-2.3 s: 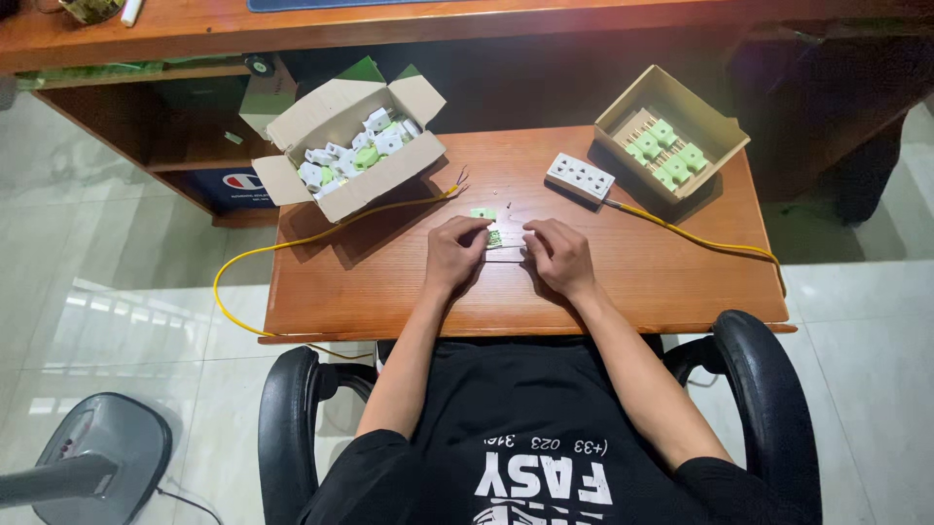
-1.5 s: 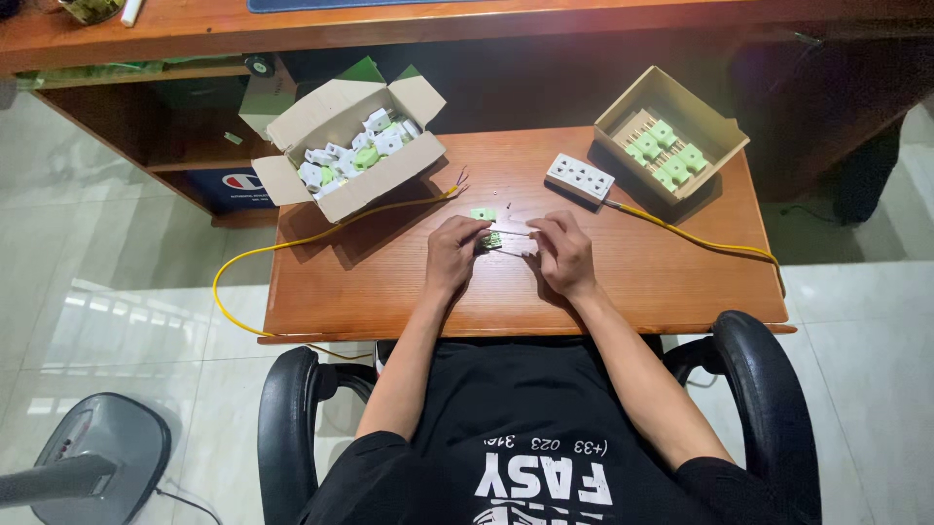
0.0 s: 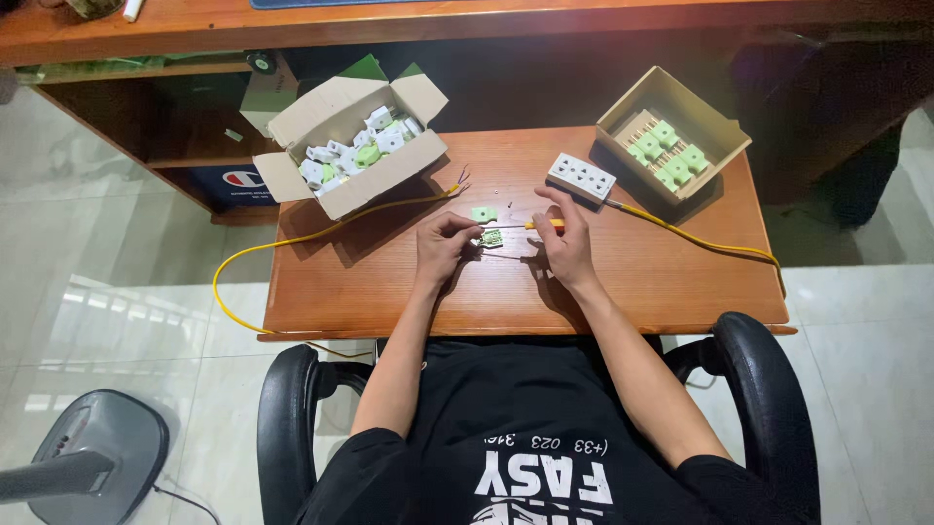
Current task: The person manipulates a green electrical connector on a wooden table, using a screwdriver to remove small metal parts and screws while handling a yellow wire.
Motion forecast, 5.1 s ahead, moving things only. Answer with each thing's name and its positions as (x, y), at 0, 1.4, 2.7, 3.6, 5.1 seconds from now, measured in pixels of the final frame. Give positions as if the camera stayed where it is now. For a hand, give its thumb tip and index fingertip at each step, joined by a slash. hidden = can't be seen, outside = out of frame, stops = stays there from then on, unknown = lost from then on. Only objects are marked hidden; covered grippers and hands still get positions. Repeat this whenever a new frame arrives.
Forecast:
yellow-handled screwdriver: (531, 225) (529, 228) (535, 230) (531, 231) (562, 223)
small metal plug pin: (483, 227) (483, 225) (485, 230) (484, 228) (514, 214)
left hand: (481, 225)/(474, 218) (483, 223)/(476, 215) (488, 231)/(483, 221) (486, 230)/(482, 218) (515, 211)/(512, 201)
right hand: (537, 212)/(536, 189) (539, 214)/(532, 195) (543, 221)/(531, 219) (541, 223)/(529, 206) (575, 209)/(567, 195)

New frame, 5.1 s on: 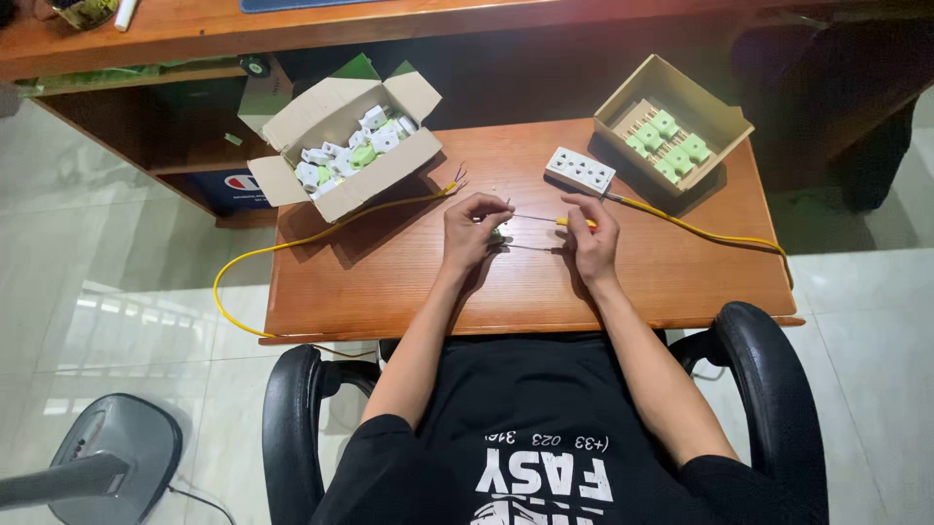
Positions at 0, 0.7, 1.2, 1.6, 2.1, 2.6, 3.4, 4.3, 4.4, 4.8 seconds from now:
yellow-handled screwdriver: (560, 222) (581, 215) (580, 216) (580, 217) (578, 217) (579, 217) (575, 217) stops
left hand: (512, 211)/(508, 202) (522, 211)/(518, 195) (512, 205)/(512, 195) (485, 207)/(488, 196) (501, 246)/(501, 231) (497, 242)/(502, 241) (490, 239)/(499, 232) (491, 229)/(501, 225) (493, 233)/(502, 226) (496, 221)/(503, 213)
right hand: (572, 208)/(564, 194) (598, 205)/(599, 190) stops

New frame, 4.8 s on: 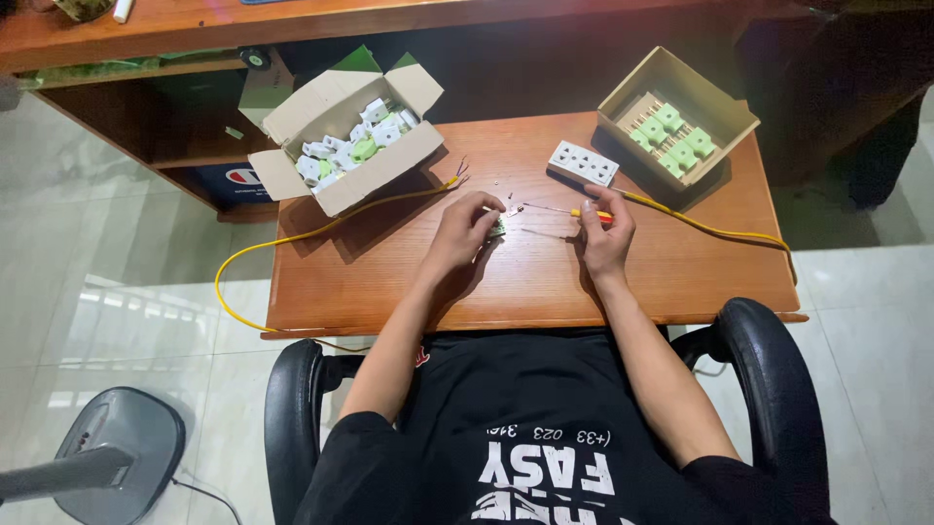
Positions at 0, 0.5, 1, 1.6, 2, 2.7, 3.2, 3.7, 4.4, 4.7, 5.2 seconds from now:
yellow-handled screwdriver: (572, 213) (562, 215) (562, 217) (558, 218) (558, 219) (553, 223) (553, 222) (554, 223) (564, 215) (562, 214) (557, 219)
small metal plug pin: (496, 211) (505, 203) (511, 205) (509, 205) (510, 205) (506, 206) (506, 202) stops
left hand: (496, 214)/(503, 206) (503, 201)/(500, 192) (508, 202)/(510, 193) (508, 202)/(507, 192) (508, 204)/(506, 193) (506, 204)/(502, 196) (504, 200)/(501, 187) (504, 203)/(498, 186) (513, 208)/(499, 179) (511, 206)/(496, 177) (507, 207)/(492, 176)
right hand: (593, 201)/(594, 185) (574, 203)/(567, 197) (570, 206)/(562, 206) (566, 208)/(558, 211) (564, 210)/(557, 211) (568, 216)/(562, 202) (559, 219)/(553, 200) (567, 217)/(556, 205) (573, 217)/(571, 191) stops

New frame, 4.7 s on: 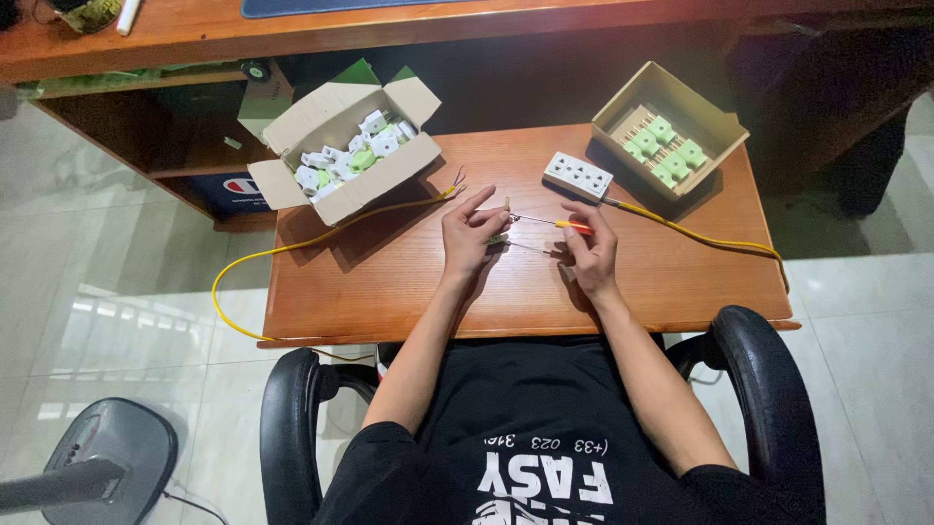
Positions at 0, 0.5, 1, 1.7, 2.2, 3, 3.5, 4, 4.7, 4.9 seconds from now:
small metal plug pin: (508, 209) (506, 207) (504, 206) (503, 212) (524, 241) (536, 238) (536, 231) (533, 234) (531, 235) (539, 229)
left hand: (507, 215)/(493, 186) (504, 216)/(489, 186) (502, 214)/(486, 183) (501, 222)/(486, 187) (526, 258)/(518, 202) (482, 213)/(478, 190) (459, 195)/(453, 173) (509, 244)/(515, 231) (522, 244)/(521, 240) (522, 245)/(517, 243)
right hand: (568, 224)/(567, 201) (567, 225)/(563, 203) (558, 229)/(553, 209) (549, 229)/(551, 216) (529, 247)/(518, 237) (538, 230)/(538, 233) (541, 231)/(540, 229) (539, 235)/(539, 232) (536, 236)/(534, 234) (543, 231)/(542, 227)

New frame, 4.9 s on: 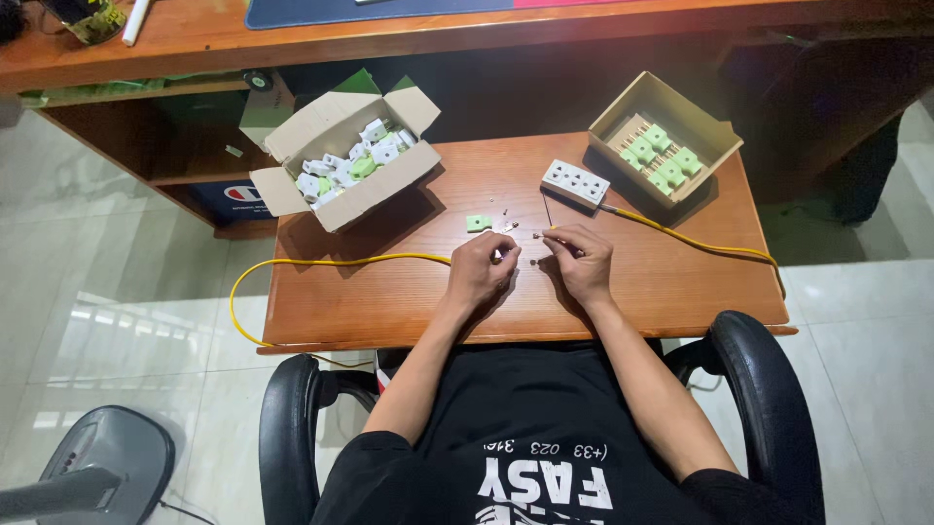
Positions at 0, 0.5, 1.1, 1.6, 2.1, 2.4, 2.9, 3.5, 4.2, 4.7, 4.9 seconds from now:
small metal plug pin: (537, 235) (533, 240) (528, 242) (530, 243) (530, 244) (529, 242) (527, 245) (514, 243) (504, 235) stops
left hand: (521, 250)/(515, 248) (518, 247)/(513, 236) (520, 250)/(522, 237) (527, 252)/(525, 239) (530, 251)/(531, 241) (528, 250)/(529, 238) (525, 253)/(527, 240) (517, 246)/(516, 238) (505, 239)/(503, 233) stops
right hand: (542, 236)/(540, 232) (540, 241)/(537, 237) (542, 243)/(533, 238) (539, 241)/(534, 238) (534, 243)/(533, 242) (530, 242)/(529, 240) (531, 244)/(531, 245) (535, 240)/(531, 228) (563, 226)/(560, 217) (541, 221)/(542, 222) (542, 219)/(541, 224)

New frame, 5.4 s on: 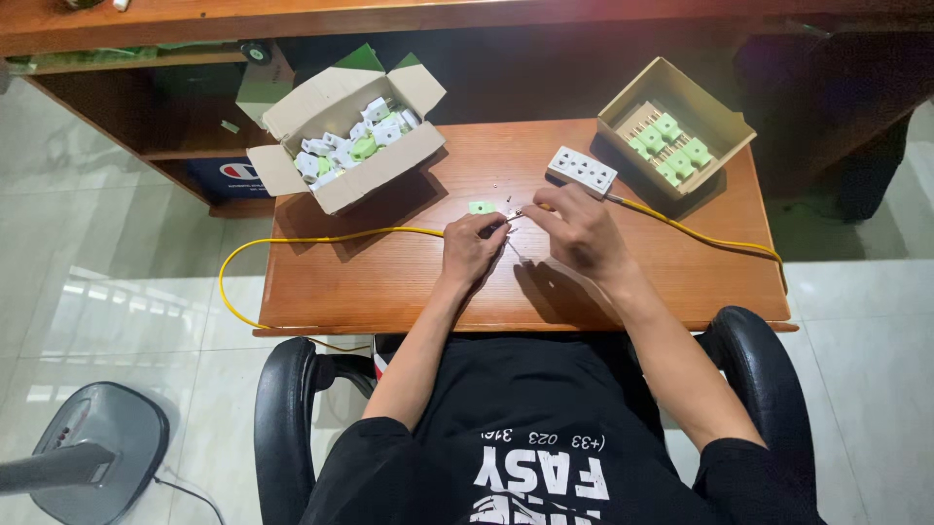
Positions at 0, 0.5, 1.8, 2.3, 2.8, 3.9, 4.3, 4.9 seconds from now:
yellow-handled screwdriver: (531, 213) (522, 210) (513, 204) (512, 205) (513, 205) (510, 209) stops
right hand: (541, 206)/(528, 211) (510, 209)/(539, 201) (506, 209)/(505, 180) (497, 213)/(504, 184) (502, 213)/(520, 199) (502, 217)/(518, 203) (502, 215)/(519, 202) (494, 216)/(513, 201)

